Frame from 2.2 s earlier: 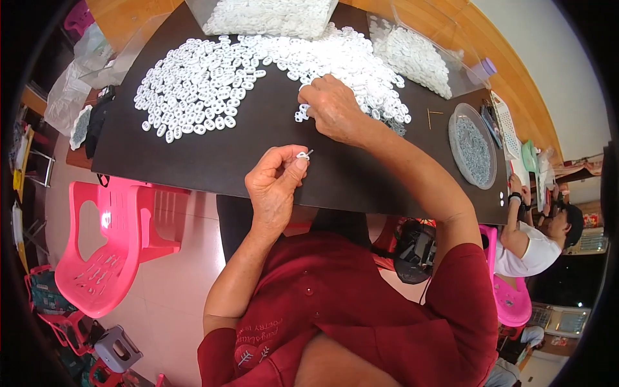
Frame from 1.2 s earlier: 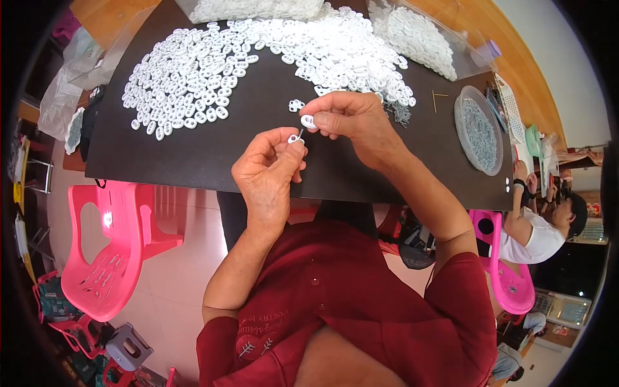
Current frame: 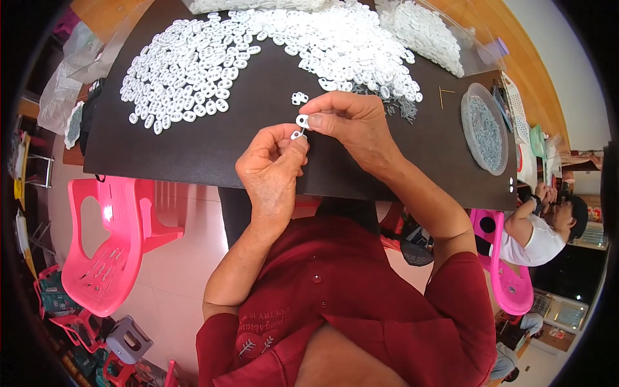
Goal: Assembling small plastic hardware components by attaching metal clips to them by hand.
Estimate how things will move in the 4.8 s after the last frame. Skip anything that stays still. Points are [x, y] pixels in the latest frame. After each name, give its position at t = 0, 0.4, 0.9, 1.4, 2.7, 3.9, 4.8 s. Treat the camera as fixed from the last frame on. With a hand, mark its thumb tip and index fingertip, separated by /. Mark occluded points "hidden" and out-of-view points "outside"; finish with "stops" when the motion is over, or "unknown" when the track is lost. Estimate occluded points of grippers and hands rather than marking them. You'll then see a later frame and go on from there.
white plastic cord-lock insert: [297, 135] [296, 135] [299, 133] [301, 133] [297, 138] [294, 150] [426, 95]
white oval plastic shell: [303, 121] [300, 128] [301, 128] [304, 129] [300, 136] [295, 149] [426, 95]
left hand: [301, 139]/[301, 130] [303, 138]/[293, 116] [300, 135]/[298, 117] [294, 134]/[296, 118] [287, 141]/[286, 128] [277, 154]/[285, 140] [288, 132]/[283, 112]
right hand: [312, 121]/[305, 115] [310, 129]/[303, 122] [309, 136]/[303, 121] [309, 142]/[307, 118] [301, 146]/[306, 125] [293, 156]/[303, 137] [406, 70]/[407, 61]

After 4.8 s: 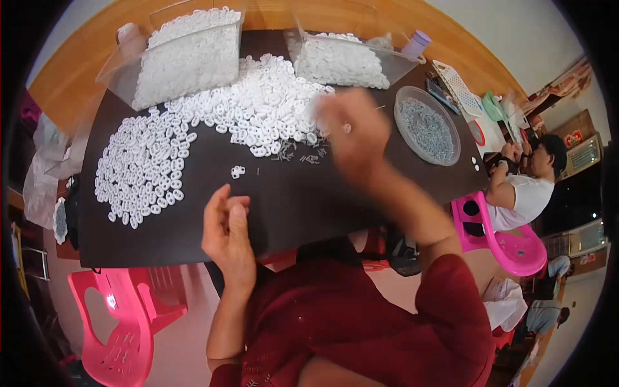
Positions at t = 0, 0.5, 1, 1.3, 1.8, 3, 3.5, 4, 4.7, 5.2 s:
white plastic cord-lock insert: [235, 173] [238, 168] [234, 169] [230, 183] [232, 191] [233, 200] [232, 201] [236, 204] [235, 205] [232, 200]
small metal spring: [258, 171] [258, 171] [258, 171] [258, 171] hidden [242, 198] [243, 198] [244, 201] hidden hidden
left hand: [236, 202]/[229, 185] [233, 174]/[230, 164] [234, 174]/[228, 166] [235, 182]/[233, 181] [235, 192]/[234, 184] [238, 200]/[238, 194] [241, 202]/[239, 195] [239, 206]/[239, 201] [239, 206]/[237, 201] [234, 199]/[237, 196]
right hand: [321, 112]/[319, 104] [316, 96]/[312, 89] [274, 154]/[270, 149] [271, 167]/[266, 161] [267, 168]/[269, 167] [253, 198]/[246, 192] [253, 198]/[247, 188] [252, 202]/[245, 190] [246, 201]/[242, 191] [244, 197]/[241, 193]

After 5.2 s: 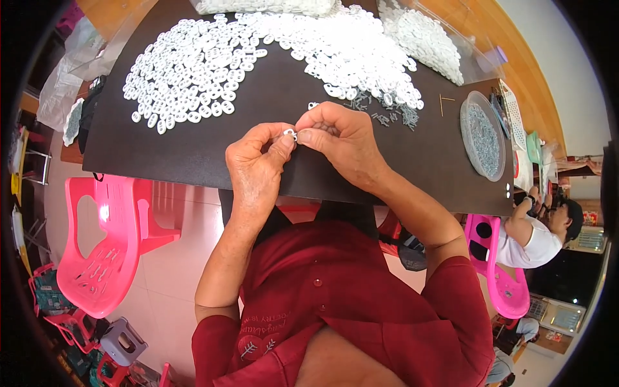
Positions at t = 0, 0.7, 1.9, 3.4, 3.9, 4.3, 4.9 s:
white oval plastic shell: hidden hidden [301, 124] [319, 129] [312, 127] [309, 131] [307, 124]
left hand: [290, 134]/[293, 131] [289, 128]/[292, 124] [290, 129]/[291, 124] [300, 129]/[303, 121] [293, 134]/[296, 127] [286, 133]/[290, 126] [292, 142]/[289, 131]
right hand: [302, 135]/[299, 129] [355, 91]/[353, 82] [316, 109]/[311, 98] [325, 130]/[320, 119] [319, 125]/[311, 115] [315, 137]/[311, 122] [317, 122]/[314, 117]

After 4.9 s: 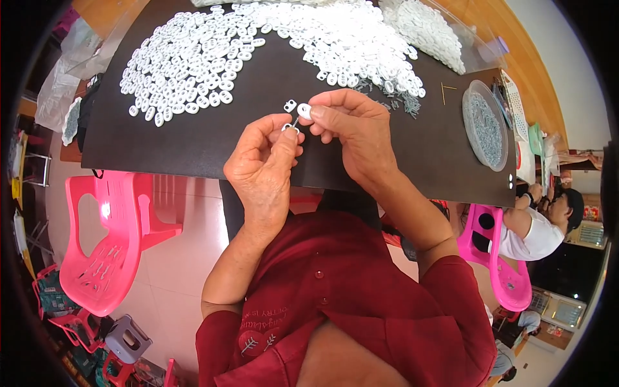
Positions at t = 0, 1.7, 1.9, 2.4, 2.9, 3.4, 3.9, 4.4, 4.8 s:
white oval plastic shell: [306, 111] [299, 119] [296, 121] [292, 126] [292, 126] [288, 124] [287, 125] [285, 125] [283, 129]
left hand: [291, 129]/[288, 118] [289, 133]/[292, 123] [286, 135]/[288, 123] [290, 133]/[287, 116] [291, 133]/[286, 114] [286, 129]/[281, 110] [277, 130]/[278, 113] [275, 132]/[274, 112] [270, 135]/[271, 118]
right hand: [316, 109]/[314, 103] [306, 117]/[296, 111] [303, 117]/[293, 113] [300, 122]/[295, 118] [299, 120]/[292, 120] [303, 126]/[291, 117] [298, 134]/[287, 112] [293, 136]/[289, 117] [290, 139]/[284, 119]

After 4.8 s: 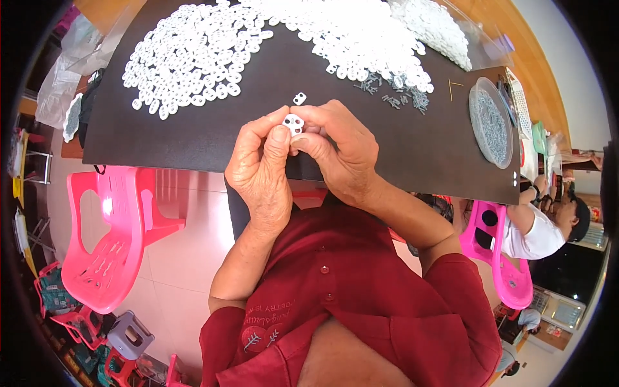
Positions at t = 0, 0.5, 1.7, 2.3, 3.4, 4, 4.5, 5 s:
white plastic cord-lock insert: [300, 99] [300, 99] [300, 99] [300, 99] [319, 111] [317, 129] [314, 128] [320, 127]
left hand: [281, 128]/[281, 111] [277, 128]/[280, 117] [281, 130]/[288, 123] [281, 112]/[281, 96] [317, 105]/[313, 104] [321, 128]/[320, 123] [320, 126]/[318, 123] [323, 127]/[321, 128]
right hand: [301, 133]/[296, 112] [296, 136]/[295, 112] [298, 138]/[307, 121] [468, 29]/[469, 23] [329, 114]/[320, 103] [324, 132]/[327, 125] [389, 90]/[387, 81] [363, 73]/[359, 68]

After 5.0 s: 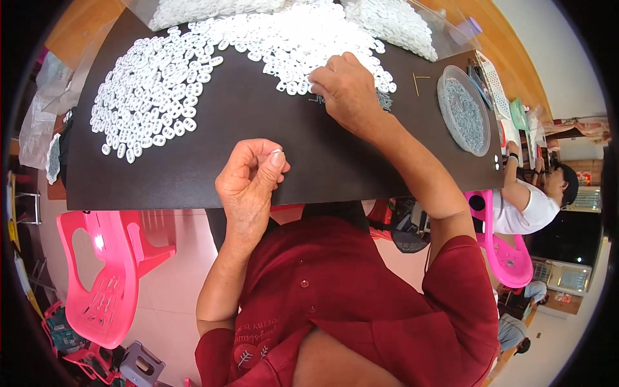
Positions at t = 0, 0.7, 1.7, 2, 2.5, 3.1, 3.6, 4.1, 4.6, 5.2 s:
white plastic cord-lock insert: [277, 151] [274, 153] [269, 153] [257, 147] [262, 153] [260, 151] [261, 152] [260, 150] [263, 156] [266, 160]
white oval plastic shell: hidden hidden [277, 106] [277, 129] [270, 136] [272, 120] stops
small metal spring: hidden hidden hidden hidden hidden hidden hidden [284, 127] [272, 150] [273, 156]
left hand: [279, 151]/[278, 152] [278, 154]/[277, 153] [272, 153]/[270, 150] [259, 147]/[258, 138] [262, 152]/[263, 138] [261, 151]/[262, 140] [262, 152]/[262, 142] [261, 149]/[263, 139] [265, 156]/[267, 143] [270, 164]/[269, 151]
right hand: [320, 84]/[315, 80] [298, 77]/[295, 74] [288, 106]/[285, 99] [286, 134]/[275, 117] [279, 133]/[270, 129] [317, 92]/[319, 89] [314, 101]/[318, 101] [296, 124]/[299, 121] [280, 150]/[279, 140] [279, 155]/[279, 148]

